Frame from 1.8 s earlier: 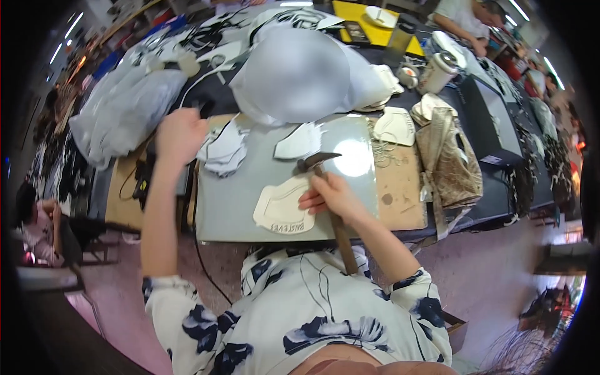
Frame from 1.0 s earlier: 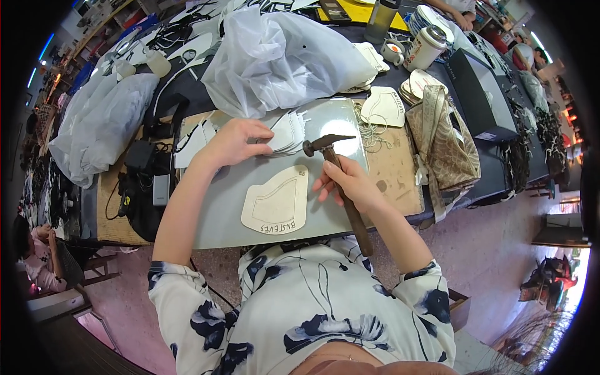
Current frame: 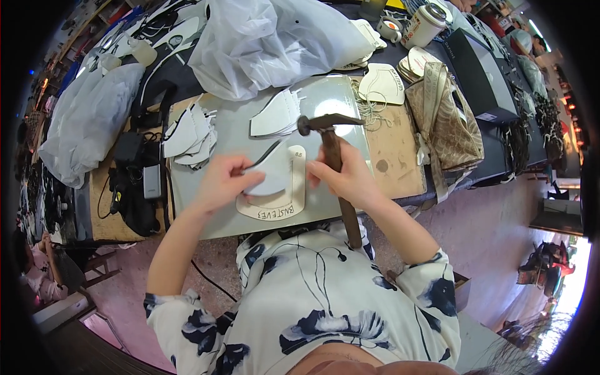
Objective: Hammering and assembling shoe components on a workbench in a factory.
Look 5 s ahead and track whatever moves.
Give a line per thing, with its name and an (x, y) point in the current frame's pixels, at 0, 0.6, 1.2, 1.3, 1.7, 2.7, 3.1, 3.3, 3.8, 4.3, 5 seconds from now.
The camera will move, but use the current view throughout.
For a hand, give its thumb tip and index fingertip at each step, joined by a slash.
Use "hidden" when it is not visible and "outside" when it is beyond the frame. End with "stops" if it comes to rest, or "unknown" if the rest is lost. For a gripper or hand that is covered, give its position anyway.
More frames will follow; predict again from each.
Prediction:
wooden-handled hammer: (337, 164) (339, 178) (338, 178) (338, 178) (330, 182) (326, 185) (325, 183) (325, 181) (326, 182) (359, 167) (355, 174)
cream lettered shoe template: (277, 189) (277, 189) (277, 189) (277, 189) (277, 189) (277, 189) (277, 189) (277, 189) (277, 189) (277, 189) (299, 189)
white shoe piece with black edge: (268, 172) (286, 188) (287, 189) (287, 189) (289, 189) (288, 192) (289, 190) (288, 189) (289, 188) (296, 182) (300, 189)
left hand: (264, 173)/(263, 172) (281, 195)/(278, 192) (281, 196)/(278, 195) (281, 196)/(276, 195) (281, 196)/(275, 194) (289, 178)/(279, 177) (293, 172)/(287, 170) (292, 171)/(287, 166) (286, 232)/(283, 195) (267, 220)/(255, 187) (300, 178)/(298, 171)
right hand: (307, 162)/(317, 155) (321, 170)/(325, 172) (320, 173)/(324, 173) (320, 172)/(324, 172) (311, 179)/(312, 178) (309, 177)/(309, 180) (310, 177)/(310, 179) (310, 175)/(309, 177) (308, 175)/(309, 178) (342, 162)/(341, 162) (340, 180)/(353, 174)

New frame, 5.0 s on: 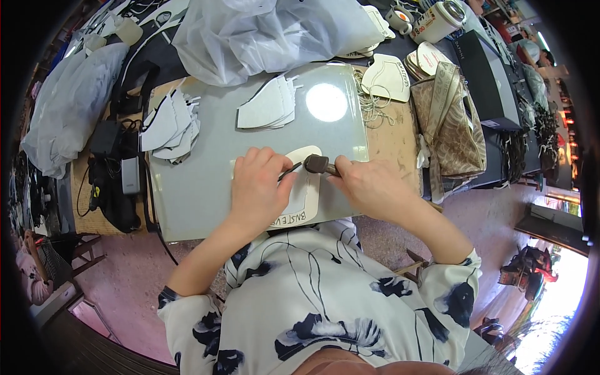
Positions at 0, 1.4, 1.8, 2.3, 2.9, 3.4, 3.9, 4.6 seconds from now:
wooden-handled hammer: (352, 175) (356, 171) (355, 177) (350, 180) (349, 180) (346, 183) (342, 189) (340, 188)
left hand: (290, 176)/(289, 168) (291, 194)/(295, 175) (286, 191)/(287, 174) (288, 196)/(291, 180) (284, 201)/(288, 185) (276, 196)/(277, 184) (282, 200)/(283, 191) (282, 202)/(280, 197)
right hand: (334, 181)/(349, 174) (328, 174)/(346, 167) (324, 181)/(344, 174) (322, 185)/(341, 178) (320, 184)/(341, 176) (319, 188)/(338, 179) (316, 195)/(334, 184) (313, 195)/(332, 186)

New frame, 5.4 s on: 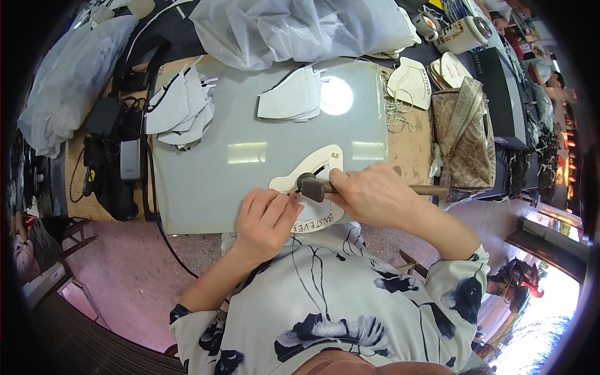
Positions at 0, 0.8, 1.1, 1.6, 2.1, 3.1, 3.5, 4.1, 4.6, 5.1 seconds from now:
wooden-handled hammer: (356, 188) (354, 192) (350, 195) (335, 196) (363, 170) (350, 182) (352, 177) (350, 177) (350, 181) (360, 173)
cream lettered shoe template: (311, 190) (313, 192) (312, 192) (305, 189) (302, 190) (309, 171) (304, 169) (298, 159) (299, 166) (301, 176)
white shoe piece with black edge: (313, 194) (313, 196) (311, 196) (304, 195) (304, 193) (313, 185) (309, 181) (175, 108) stops
left hand: (296, 208)/(291, 201) (296, 208)/(286, 206) (297, 211)/(287, 209) (292, 214)/(286, 209) (287, 212)/(285, 207) (325, 195)/(335, 184) (331, 192)/(327, 184) (275, 127)/(247, 131) (266, 106)/(266, 84) (278, 112)/(294, 91)
right hand: (331, 198)/(348, 187) (327, 207)/(345, 192) (320, 207)/(340, 195) (307, 206)/(327, 194) (328, 182)/(347, 176) (336, 159)/(338, 164) (339, 152)/(340, 157) (338, 157)/(338, 162) (340, 160)/(340, 167) (350, 144)/(343, 147)

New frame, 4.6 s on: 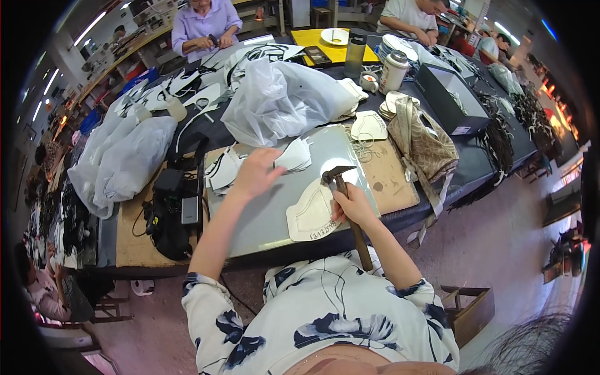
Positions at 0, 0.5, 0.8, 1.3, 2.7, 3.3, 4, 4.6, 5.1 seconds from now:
wooden-handled hammer: (348, 204) (348, 192) (339, 191) (353, 208) (347, 207) (339, 212) (364, 189) (358, 194) (368, 195)
white shoe piece with black edge: (293, 157) (289, 151) (318, 184) (315, 213) (313, 214) (310, 216) (312, 212) (315, 210) (317, 210)
left hand: (278, 166)/(276, 153) (286, 166)/(291, 152) (304, 193)/(304, 181) (307, 220)/(304, 220) (305, 224)/(298, 225) (299, 221)/(293, 228) (318, 250)/(314, 213) (315, 221)/(311, 201) (319, 205)/(319, 194)
right hand: (335, 192)/(338, 197) (334, 174)/(333, 180) (317, 186)/(322, 178) (335, 208)/(343, 203) (334, 207)/(335, 206) (328, 209)/(327, 206) (350, 187)/(357, 190) (340, 198)/(353, 195) (349, 201)/(363, 197)

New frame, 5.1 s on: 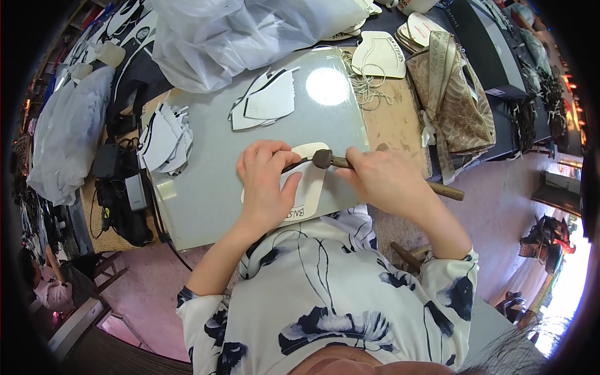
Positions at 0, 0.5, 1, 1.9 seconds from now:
left hand: (296, 175)/(296, 160) (296, 178)/(300, 166) (296, 183)/(304, 170) (293, 190)/(299, 172)

